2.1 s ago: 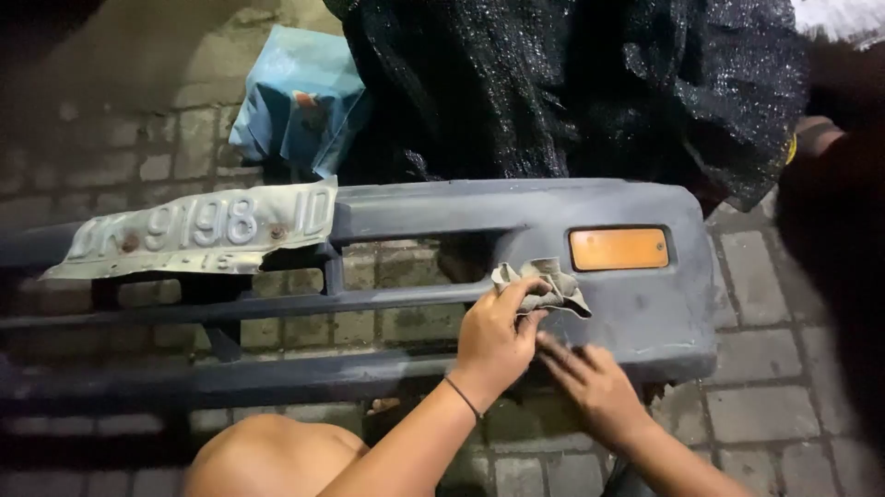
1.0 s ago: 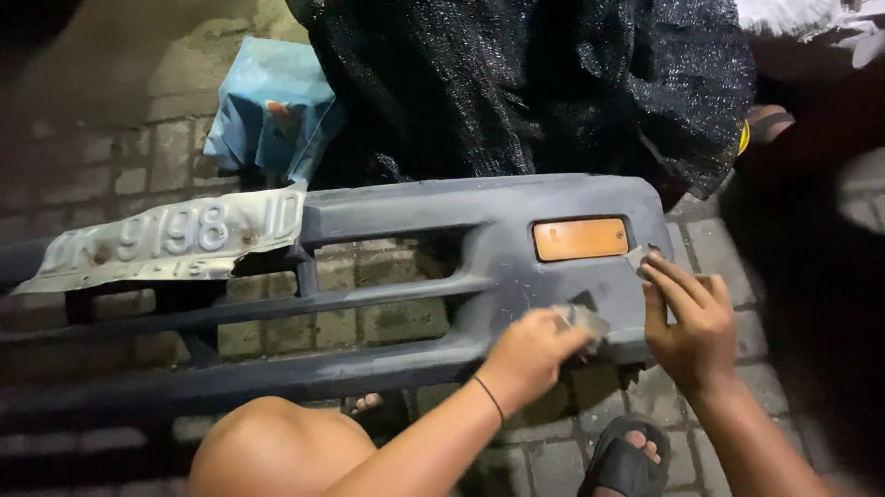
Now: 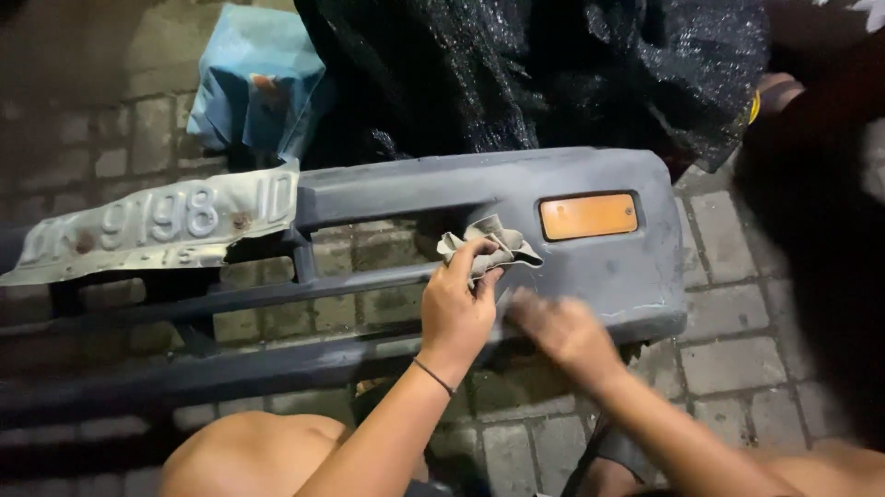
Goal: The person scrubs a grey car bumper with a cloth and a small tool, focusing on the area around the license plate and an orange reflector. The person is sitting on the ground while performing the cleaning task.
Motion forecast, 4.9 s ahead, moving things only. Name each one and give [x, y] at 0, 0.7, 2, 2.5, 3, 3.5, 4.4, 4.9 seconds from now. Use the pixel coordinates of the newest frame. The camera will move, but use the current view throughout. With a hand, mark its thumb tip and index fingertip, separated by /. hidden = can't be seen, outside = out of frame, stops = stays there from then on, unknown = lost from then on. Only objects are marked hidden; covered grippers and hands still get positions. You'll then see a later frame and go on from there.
crumpled beige cloth: [492, 246] [530, 251] [524, 273] [524, 268] [542, 245] [569, 316] [524, 276] [533, 243]
small grey sandpaper piece: [510, 300] [562, 292] [523, 313] [563, 262] [542, 315] [592, 248] [534, 303] [546, 296]
left hand: [499, 272]/[491, 248] [523, 278]/[532, 256] [515, 301]/[524, 277] [519, 295]/[528, 272] [528, 269]/[549, 246] [546, 339]/[573, 319] [509, 302]/[525, 278] [520, 271]/[537, 247]
right hand: [536, 317]/[519, 312] [584, 316]/[567, 295] [529, 346]/[522, 336] [574, 298]/[572, 302] [564, 348]/[553, 320] [597, 279]/[591, 260] [556, 324]/[541, 303] [589, 330]/[556, 305]

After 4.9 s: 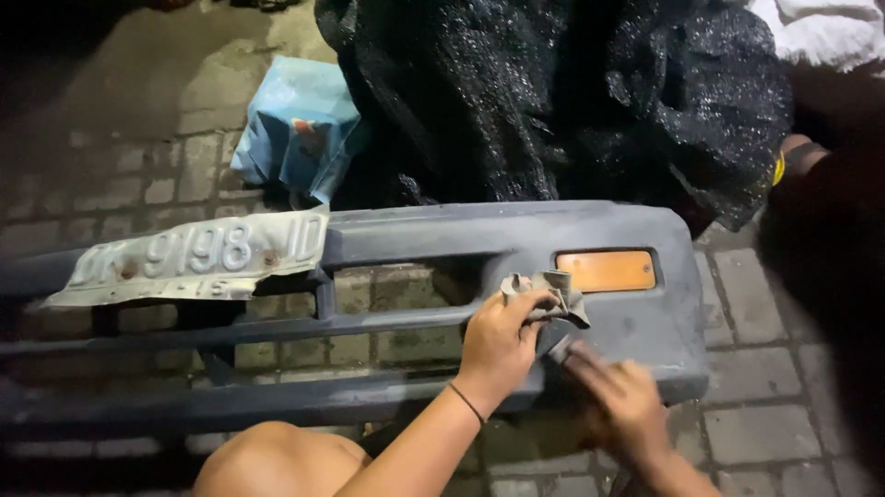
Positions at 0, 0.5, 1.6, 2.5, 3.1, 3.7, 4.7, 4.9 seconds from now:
crumpled beige cloth: [548, 295] [590, 378] [520, 319] [585, 357] [513, 316] [531, 321] [583, 381] [551, 350]
small grey sandpaper piece: [560, 348] [618, 301] [533, 350] [633, 305] [531, 343] [531, 367] [601, 306] [575, 312]
left hand: [533, 321]/[552, 299] [558, 396]/[596, 387] [514, 342]/[519, 323] [549, 376]/[591, 372] [509, 342]/[506, 313] [527, 346]/[531, 327] [561, 406]/[585, 393] [535, 375]/[542, 344]
right hand: [604, 387]/[570, 359] [623, 329]/[620, 313] [554, 382]/[539, 365] [639, 331]/[631, 316] [559, 361]/[537, 345] [544, 405]/[525, 381] [610, 332]/[603, 320] [581, 355]/[574, 329]

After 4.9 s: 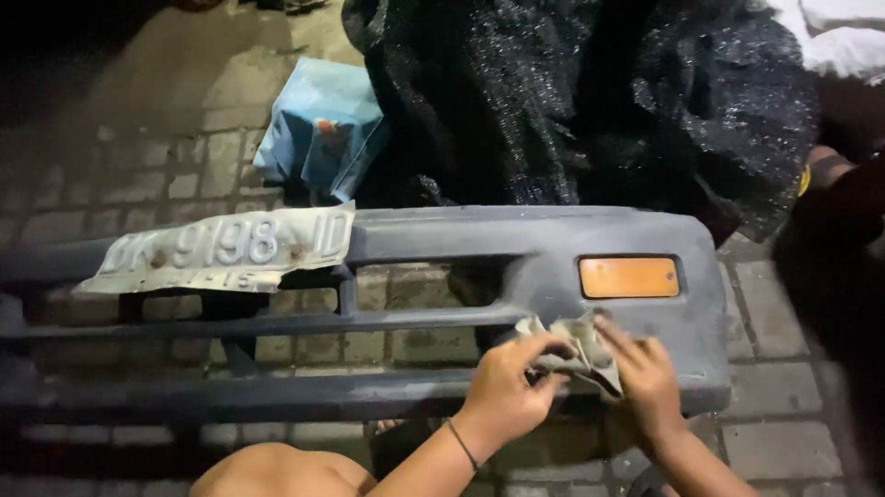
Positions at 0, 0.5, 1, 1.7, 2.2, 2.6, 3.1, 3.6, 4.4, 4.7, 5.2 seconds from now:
crumpled beige cloth: [575, 352] [552, 337] [571, 308] [616, 384] [544, 329] [537, 298] [586, 305] [574, 349] [548, 327] [562, 322] [579, 298]
small grey sandpaper piece: [597, 316] [557, 370] [567, 367] [650, 305] [590, 318] [565, 346] [669, 305] [607, 315] [559, 357] [557, 362] [604, 352]
left hand: [559, 376]/[567, 346] [547, 361]/[551, 341] [558, 332]/[574, 312] [590, 407]/[615, 389] [542, 356]/[545, 334] [534, 324]/[533, 295] [557, 326]/[593, 320] [573, 374]/[573, 346] [546, 351]/[545, 330] [558, 349]/[559, 326] [556, 325]/[582, 305]
right hand: [603, 359]/[596, 333] [572, 398]/[555, 378] [591, 402]/[572, 377] [658, 336]/[653, 317] [597, 351]/[590, 332] [596, 377]/[571, 356] [671, 332]/[668, 315] [615, 354]/[614, 328] [577, 388]/[565, 367] [578, 404]/[558, 376] [618, 380]/[611, 362]

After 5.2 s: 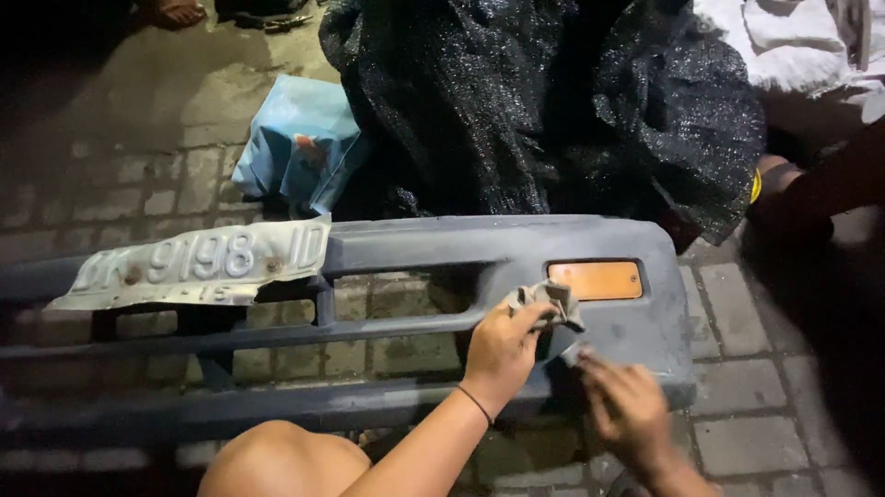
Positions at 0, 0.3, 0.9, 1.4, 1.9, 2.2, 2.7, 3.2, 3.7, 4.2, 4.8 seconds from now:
crumpled beige cloth: [549, 302] [577, 361] [500, 328] [529, 299] [571, 345] [554, 359] [522, 332] [560, 302] [579, 386] [515, 337] [550, 294]
small grey sandpaper piece: [575, 353] [651, 304] [550, 323] [523, 383] [624, 311] [580, 318] [534, 361] [615, 328] [600, 312] [552, 340] [541, 376]
left hand: [529, 329]/[552, 309] [539, 378]/[580, 373] [505, 351]/[498, 330] [524, 321]/[533, 304] [544, 367]/[577, 360] [532, 383]/[553, 361] [519, 355]/[521, 333] [528, 329]/[561, 308] [543, 405]/[575, 397] [513, 360]/[515, 335] [539, 318]/[550, 297]
right hand: [589, 381]/[581, 362] [664, 326]/[652, 316] [562, 357]/[554, 348] [542, 418]/[523, 386] [631, 334]/[626, 324] [586, 343]/[585, 324] [558, 389]/[536, 366] [623, 352]/[616, 337] [604, 337]/[599, 323] [565, 376]/[558, 367] [566, 410]/[546, 382]

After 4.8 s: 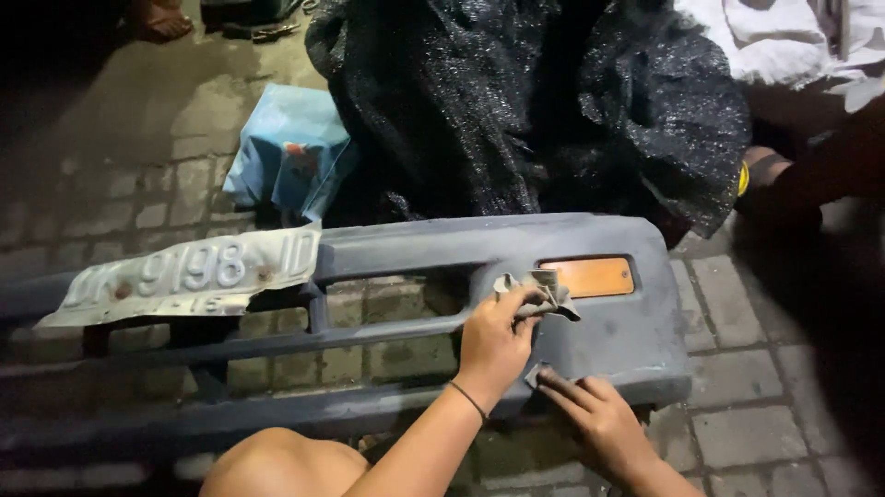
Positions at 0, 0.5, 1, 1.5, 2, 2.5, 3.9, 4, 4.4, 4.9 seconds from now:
crumpled beige cloth: [542, 294] [584, 384] [504, 328] [544, 304] [548, 371] [491, 390] [498, 275] [499, 275] [498, 274] [519, 286]
small grey sandpaper piece: [536, 376] [598, 300] [512, 367] [590, 426] [642, 404] [578, 416] [524, 355] [513, 388] [526, 350] [542, 371]
left hand: [532, 318]/[541, 297] [551, 404]/[578, 390] [490, 355]/[505, 325] [526, 320]/[545, 300] [522, 382]/[543, 359] [471, 401]/[496, 378] [498, 284]/[482, 262] [501, 280]/[482, 260] [504, 298]/[478, 262] [512, 315]/[504, 283]
right hand: [563, 409]/[542, 382] [609, 325]/[602, 304] [542, 398]/[520, 378] [608, 460]/[602, 445] [665, 431]/[658, 409] [611, 445]/[585, 419] [547, 384]/[540, 382] [535, 414]/[525, 405] [550, 379]/[534, 368] [570, 399]/[550, 387]

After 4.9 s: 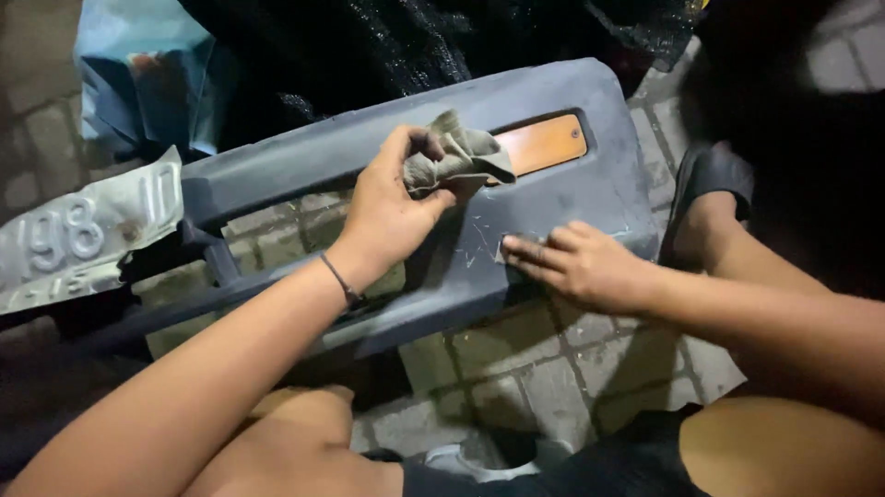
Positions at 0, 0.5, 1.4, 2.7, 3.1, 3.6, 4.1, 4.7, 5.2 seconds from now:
crumpled beige cloth: [458, 155] [509, 205] [429, 201] [517, 241] [444, 235] [419, 207] [429, 205] [446, 215] [529, 198]
small grey sandpaper piece: [503, 248] [572, 217] [477, 254] [570, 166] [485, 274] [488, 202] [477, 255] [486, 252] [582, 175]
left hand: [456, 192]/[438, 155] [479, 224]/[507, 221] [415, 241]/[417, 206] [483, 254]/[514, 244] [433, 273]/[438, 225] [415, 234]/[413, 194] [424, 237]/[423, 179] [427, 242]/[424, 205] [481, 220]/[499, 202]
right hand: [537, 271]/[514, 263] [624, 241]/[592, 224] [503, 271]/[499, 270] [590, 192]/[576, 175] [509, 291]/[496, 289] [527, 226]/[498, 216] [515, 274]/[498, 271] [516, 258]/[499, 261] [612, 202]/[593, 189]

